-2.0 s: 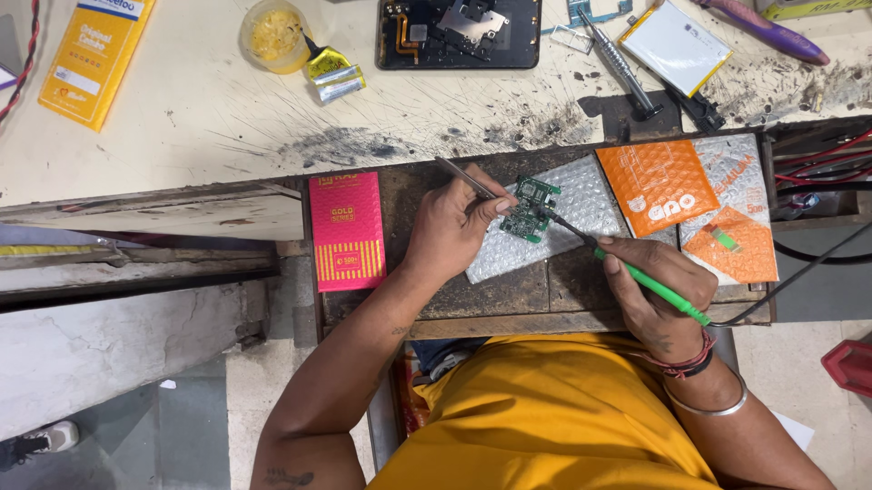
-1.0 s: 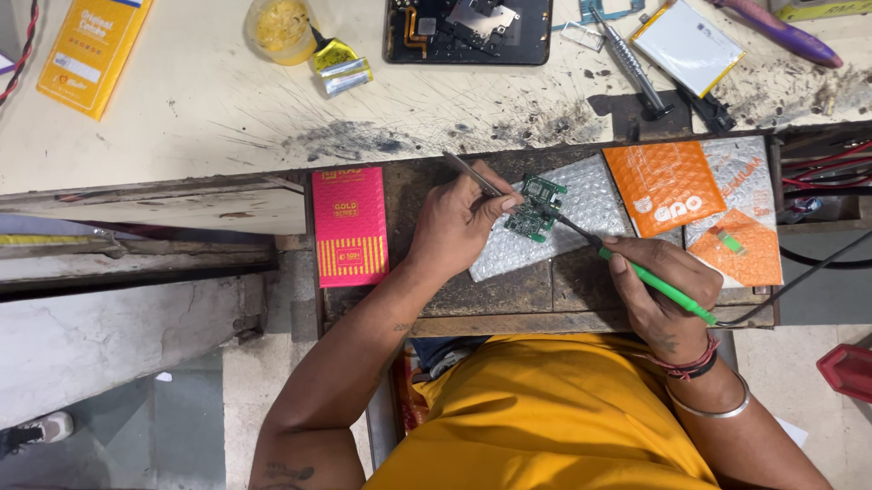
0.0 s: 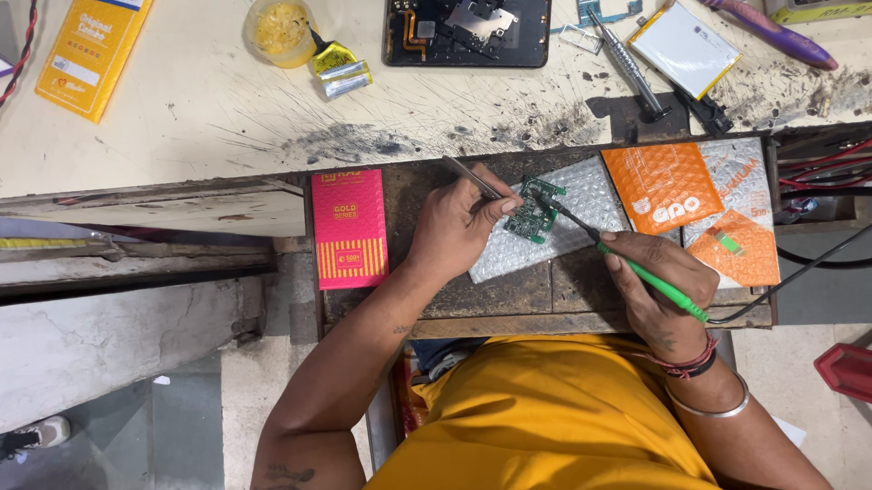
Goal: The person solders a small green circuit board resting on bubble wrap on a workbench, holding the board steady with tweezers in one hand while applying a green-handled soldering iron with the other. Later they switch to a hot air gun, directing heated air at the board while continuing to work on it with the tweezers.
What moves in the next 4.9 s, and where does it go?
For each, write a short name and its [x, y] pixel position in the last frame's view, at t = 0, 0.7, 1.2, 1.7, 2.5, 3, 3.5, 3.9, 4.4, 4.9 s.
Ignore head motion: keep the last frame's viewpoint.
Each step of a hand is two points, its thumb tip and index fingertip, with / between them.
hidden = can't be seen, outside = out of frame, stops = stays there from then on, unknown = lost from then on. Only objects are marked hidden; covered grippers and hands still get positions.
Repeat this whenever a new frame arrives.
green-handled soldering iron: [624, 264] [633, 268] [671, 298] [677, 348] [672, 346] [670, 347] [671, 347] [669, 345] [669, 343] [666, 330]
metal tweezers: [482, 184] [482, 186] [478, 224] [486, 246] [485, 244] [483, 243] [473, 238] [460, 228] [453, 223] [500, 249]
small green circuit board: [534, 210] [534, 212] [537, 268] [533, 281] [536, 277] [535, 278] [535, 276] stops
clear bubble wrap sheet: [549, 218] [549, 218] [537, 272] [537, 256] stops
left hand: [517, 201]/[502, 194] [516, 207]/[503, 199] [517, 252]/[513, 241] [522, 266]/[512, 254] [522, 260]/[514, 250] [522, 261]/[513, 249] [518, 256]/[512, 248] [498, 229]/[494, 224] [498, 230]/[494, 222] [525, 262]/[518, 254]
right hand: [611, 251]/[612, 239] [622, 252]/[623, 242] [662, 280]/[661, 276] [674, 337]/[669, 325] [665, 331]/[665, 323] [664, 332]/[662, 326] [664, 330]/[663, 324] [663, 330]/[660, 322] [661, 328]/[662, 322] [664, 312]/[662, 308]

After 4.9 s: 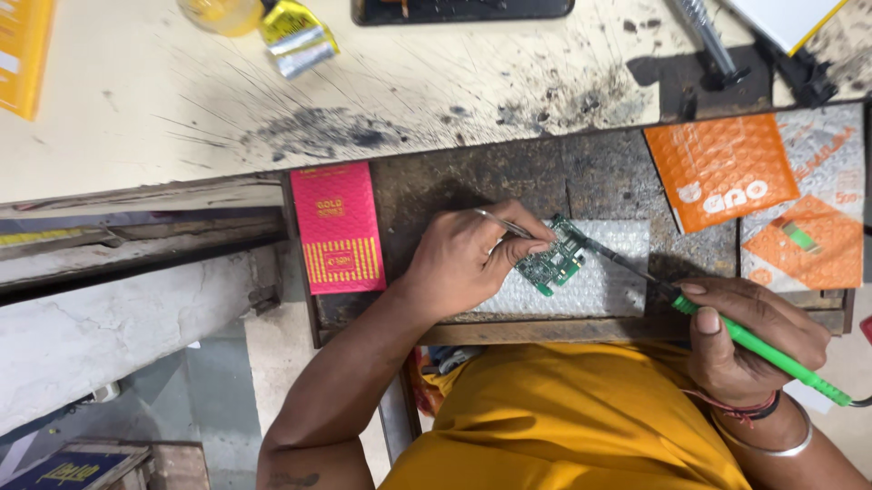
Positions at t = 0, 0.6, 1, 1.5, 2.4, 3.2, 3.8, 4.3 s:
green-handled soldering iron: [704, 317] [703, 290] [704, 311] [692, 316] [688, 312] [683, 309] [681, 306] [681, 299]
metal tweezers: [515, 229] [482, 200] [516, 215] [519, 217] [522, 217] [526, 220] [526, 218] [524, 210]
small green circuit board: [550, 256] [548, 230] [557, 234] [559, 238] [562, 235] stops
left hand: [544, 244]/[535, 234] [530, 209]/[522, 208] [546, 233]/[536, 221] [552, 236]/[540, 226] [550, 234]/[541, 222] [553, 237]/[540, 225] [553, 233]/[541, 223] [551, 228]/[542, 217]
right hand: [704, 299]/[700, 290] [701, 273]/[696, 265] [696, 293]/[693, 286] [679, 296]/[680, 287] [679, 288]/[677, 282] [672, 285]/[675, 280] [670, 284]/[669, 278] [673, 277]/[669, 271]

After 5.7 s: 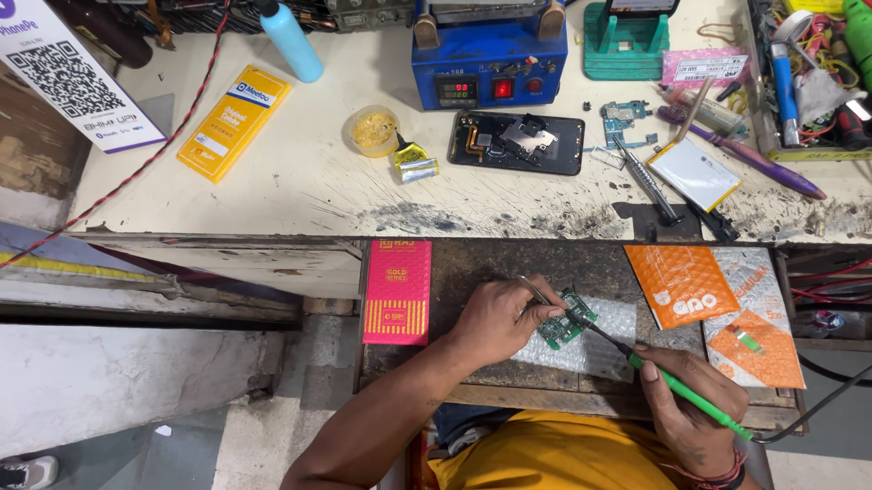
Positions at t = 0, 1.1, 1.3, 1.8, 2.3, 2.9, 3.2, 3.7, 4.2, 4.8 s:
green-handled soldering iron: [657, 373] [643, 373] [650, 371] [634, 379] [643, 393] [664, 395] [670, 392] [664, 397] [664, 414] [668, 406]
metal tweezers: [542, 297] [532, 301] [535, 295] [512, 301] [541, 308] [387, 339] [421, 320] [459, 365] [504, 301] [517, 326]
clear bubble wrap sheet: [570, 333] [570, 333] [570, 333] [570, 333] [570, 333] [570, 333] [570, 333] [570, 333] [570, 333] [571, 314]
pink packet with gold print: [398, 291] [398, 291] [398, 291] [398, 291] [398, 291] [398, 291] [408, 299] [441, 299] stops
left hand: [560, 312]/[552, 303] [554, 318]/[547, 309] [556, 311]/[549, 303] [535, 314]/[530, 307] [557, 323]/[547, 317] [408, 336]/[422, 336] [423, 332]/[407, 298] [498, 366]/[500, 353] [533, 317]/[530, 310] [551, 334]/[552, 318]
right hand: [649, 358]/[645, 348] [620, 362]/[632, 355] [633, 358]/[641, 350] [613, 363]/[617, 361] [617, 369]/[622, 372] [639, 369]/[652, 378] [647, 366]/[660, 374] [642, 373]/[657, 385] [646, 387]/[659, 394] [654, 382]/[668, 383]

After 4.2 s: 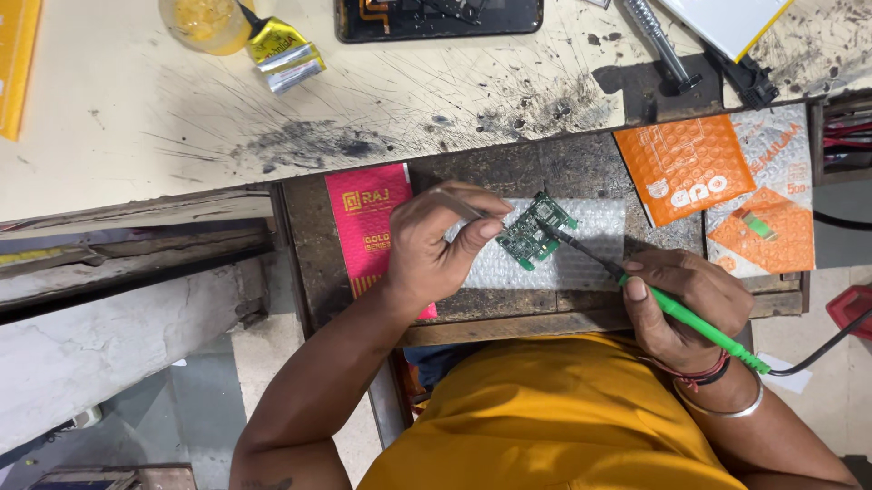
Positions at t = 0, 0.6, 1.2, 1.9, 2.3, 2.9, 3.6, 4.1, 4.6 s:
green-handled soldering iron: [650, 295] [654, 287] [662, 291] [653, 299] [648, 297] [648, 296] [645, 295] [645, 291] [633, 291]
metal tweezers: [466, 208] [485, 233] [489, 224] [481, 221] [486, 218] [489, 218] [488, 217] [487, 215] [482, 214]
small green circuit board: [535, 231] [552, 207] [555, 205] [553, 204] [553, 201] [554, 200] [553, 200] [552, 198] [546, 199]
clear bubble wrap sheet: [538, 245] [544, 216] stops
left hand: [501, 223]/[498, 211] [524, 235]/[524, 218] [526, 230]/[522, 218] [518, 219]/[512, 212] [520, 220]/[514, 213] [519, 219]/[514, 213] [520, 219]/[515, 213] [518, 218]/[514, 213] [509, 213]/[508, 208]
right hand: [632, 270]/[645, 275] [640, 264]/[655, 262] [647, 268]/[659, 267] [635, 275]/[649, 275] [631, 275]/[646, 277] [633, 271]/[649, 275] [629, 269]/[644, 274] [629, 265]/[643, 270] [618, 269]/[627, 273]

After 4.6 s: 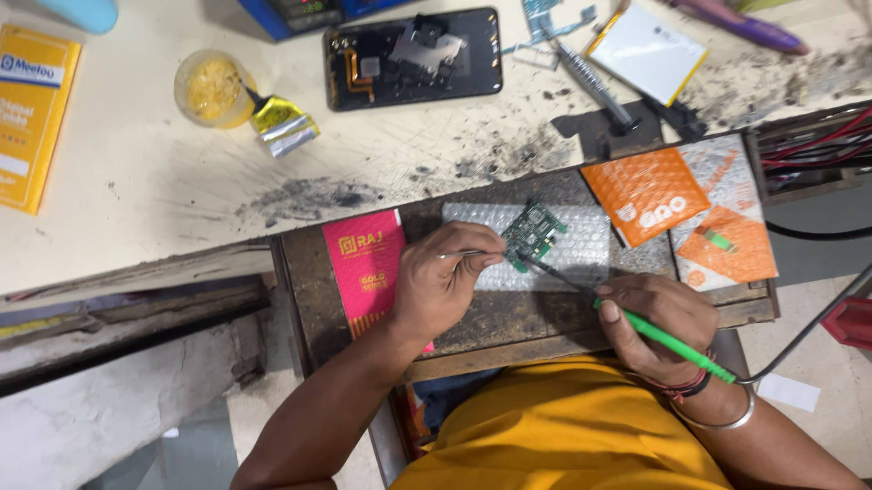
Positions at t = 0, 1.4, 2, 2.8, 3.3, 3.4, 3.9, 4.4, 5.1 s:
green-handled soldering iron: [623, 316] [599, 260] [600, 261] [598, 259] [598, 262] [599, 262] [615, 284] [622, 310] [621, 312]
metal tweezers: [471, 253] [473, 209] [473, 205] [473, 204] [473, 206] [472, 206] [470, 220] [469, 244] [469, 246]
small green circuit board: [530, 235] [525, 209] [526, 207] [526, 205] [524, 207] [525, 206] [526, 216] [530, 228] [531, 229]
left hand: [497, 251]/[496, 246] [495, 213]/[492, 214] [498, 212]/[493, 211] [499, 213]/[493, 210] [496, 212]/[492, 214] [495, 212]/[490, 213] [493, 222]/[492, 220] [498, 247]/[495, 239] [501, 248]/[497, 240]
right hand: [606, 296]/[615, 299] [588, 246]/[591, 247] [585, 245]/[590, 245] [587, 244]/[591, 243] [583, 251]/[591, 246] [585, 253]/[592, 250] [597, 268]/[603, 267] [607, 292]/[627, 301] [605, 293]/[626, 302]

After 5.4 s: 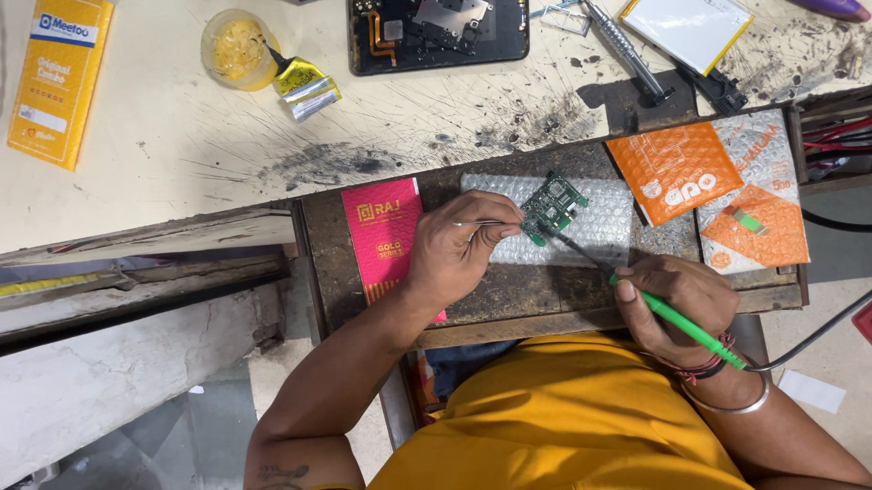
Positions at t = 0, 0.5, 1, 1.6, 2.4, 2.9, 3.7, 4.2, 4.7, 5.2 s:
green-handled soldering iron: [638, 294] [638, 294] [633, 295] [633, 297] [627, 290] [623, 288] [627, 279] [629, 285] [637, 291] [636, 294]
right hand: [619, 277]/[638, 285] [620, 274]/[643, 283] [617, 275]/[641, 285] [617, 276]/[637, 286] [612, 271]/[629, 281] [610, 269]/[627, 279] [611, 263]/[624, 273] [617, 268]/[630, 276] [622, 272]/[639, 280] [620, 273]/[640, 282]

